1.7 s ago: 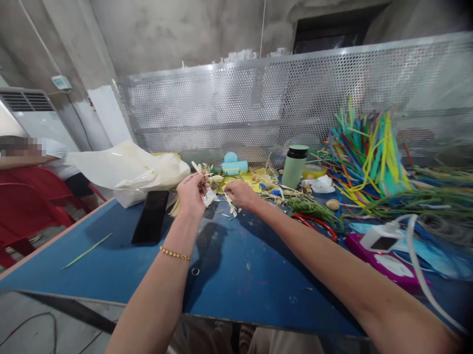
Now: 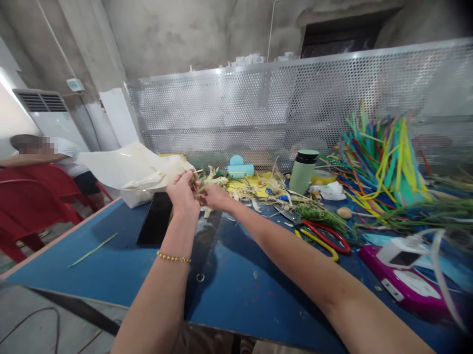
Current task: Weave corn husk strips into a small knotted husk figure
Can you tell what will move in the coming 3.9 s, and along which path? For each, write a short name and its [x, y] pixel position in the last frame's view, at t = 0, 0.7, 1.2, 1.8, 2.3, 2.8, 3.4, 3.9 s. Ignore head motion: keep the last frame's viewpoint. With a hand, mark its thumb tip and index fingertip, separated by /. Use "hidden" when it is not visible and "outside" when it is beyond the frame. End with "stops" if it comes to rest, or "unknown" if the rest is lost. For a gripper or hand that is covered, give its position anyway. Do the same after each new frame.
small knotted husk figure: [195, 181] [183, 176] [186, 177] [190, 178] [190, 177] [218, 168] [224, 174] [225, 173]
white tissue paper: [216, 201] [216, 201] [216, 201] [203, 200] [216, 184] [253, 174] [274, 173] hidden
broad green corn husk: hidden [197, 203] [224, 190] [230, 207] [230, 207] [230, 207] hidden hidden
left hand: [194, 173]/[191, 172] [182, 170]/[178, 169] [185, 171]/[180, 169] [189, 170]/[185, 170] [189, 171]/[186, 170] [222, 177]/[220, 176] [227, 183]/[225, 182] [228, 187]/[226, 186]

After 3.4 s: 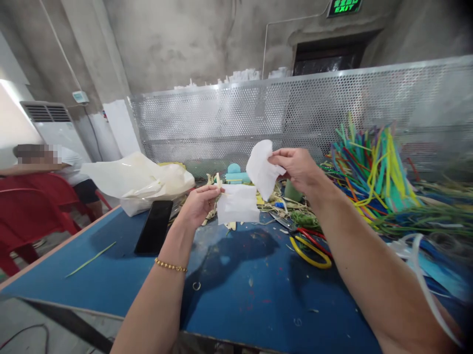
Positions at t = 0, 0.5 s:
white tissue paper: [255, 185] [239, 209]
right hand: [265, 162]/[267, 161] [243, 194]/[241, 195]

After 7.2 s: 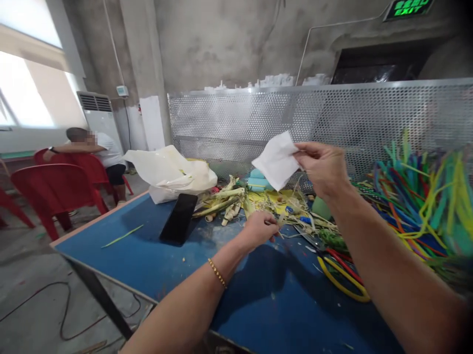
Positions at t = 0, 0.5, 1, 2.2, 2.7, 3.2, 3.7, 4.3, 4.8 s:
small knotted husk figure: [276, 229] [282, 235] [275, 232] [262, 201] [290, 229] [299, 268] [293, 289] [291, 281] [291, 281]
white tissue paper: [277, 160] [234, 177] [223, 175] [231, 186] stops
broad green corn husk: [250, 206] [250, 206] [250, 206] [250, 206] [253, 208] [257, 209] [261, 211] [262, 187] [263, 212]
left hand: [280, 229]/[281, 233] [278, 242]/[282, 244] [273, 241]/[276, 244] [263, 205]/[263, 205] [294, 233]/[290, 234] [261, 218]/[258, 218] [251, 224]/[247, 212] [247, 202]/[243, 189] [239, 216]/[244, 215]
right hand: [291, 154]/[289, 149] [243, 177]/[240, 175] [232, 177]/[226, 174] [300, 206]/[288, 202] [292, 228]/[286, 232] [288, 245]/[292, 253] [280, 257]/[282, 258] [295, 238]/[291, 241] [290, 246]/[287, 251]

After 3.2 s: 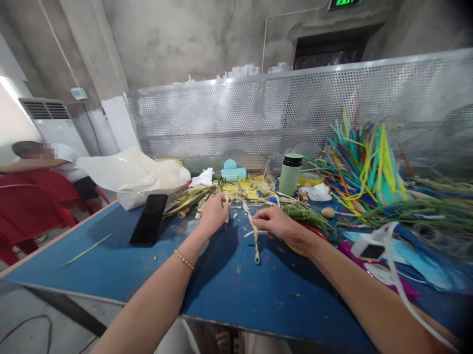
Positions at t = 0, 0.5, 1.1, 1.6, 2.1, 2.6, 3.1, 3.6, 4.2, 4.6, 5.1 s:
small knotted husk figure: [256, 239] [251, 257] [250, 251] stops
broad green corn husk: [220, 196] [224, 196] [207, 171] [215, 195] [218, 203] stops
narrow pale husk strip: hidden hidden [223, 209] [223, 209] [223, 209] [224, 206] [238, 200] [262, 198] [266, 196] [269, 205] [274, 219]
left hand: [228, 203]/[227, 203] [222, 211]/[219, 201] [211, 190]/[208, 178] [210, 205]/[216, 204] [220, 213]/[218, 214] [221, 217]/[221, 217] [233, 210]/[230, 214] [259, 216]/[252, 222] [264, 224]/[256, 222] [261, 231]/[258, 228] [254, 242]/[254, 241]
right hand: [250, 222]/[255, 229] [243, 234]/[247, 235] [256, 215]/[254, 219] [253, 223]/[252, 227] [249, 226]/[249, 230] [255, 216]/[253, 221] [257, 213]/[256, 219] [255, 211]/[262, 218] [262, 203]/[265, 213] [267, 196]/[271, 204] [288, 185]/[291, 188]

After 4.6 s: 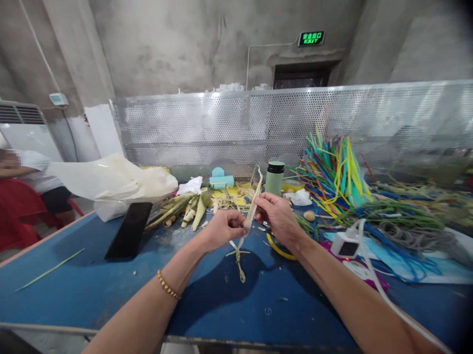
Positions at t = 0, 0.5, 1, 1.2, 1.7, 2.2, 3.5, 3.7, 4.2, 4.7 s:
broad green corn husk: [201, 208] [201, 208] [201, 208] [201, 205] [235, 191] [250, 196] [252, 198] [240, 200] [225, 198] [223, 195]
narrow pale husk strip: [253, 205] [257, 217] [230, 231] [208, 248] stops
left hand: [248, 234]/[245, 232] [242, 246]/[242, 245] [192, 199]/[195, 200] [201, 213]/[197, 217] [221, 206]/[221, 208] [233, 210]/[231, 213] [231, 210]/[229, 217] [232, 209]/[230, 213] [233, 220]/[232, 219] [237, 220]/[236, 218]
right hand: [253, 199]/[256, 207] [271, 188]/[274, 191] [251, 201]/[254, 208] [238, 209]/[240, 208] [236, 209]/[235, 206] [243, 208]/[247, 219] [247, 218]/[248, 223] [245, 216]/[251, 221] [237, 215]/[245, 225] [234, 220]/[241, 230]

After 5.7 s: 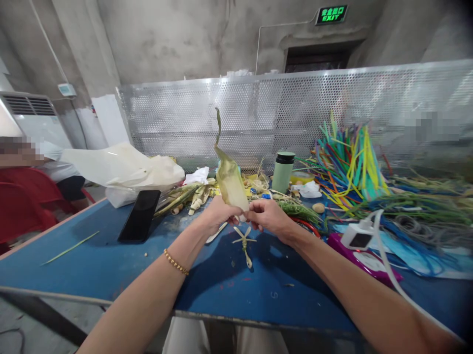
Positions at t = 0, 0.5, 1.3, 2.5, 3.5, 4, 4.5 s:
left hand: [242, 215]/[244, 212] [241, 219]/[244, 216] [242, 219]/[244, 213] [246, 217]/[245, 212] [243, 218]/[241, 220] [241, 222]/[236, 221] [240, 218]/[234, 216]

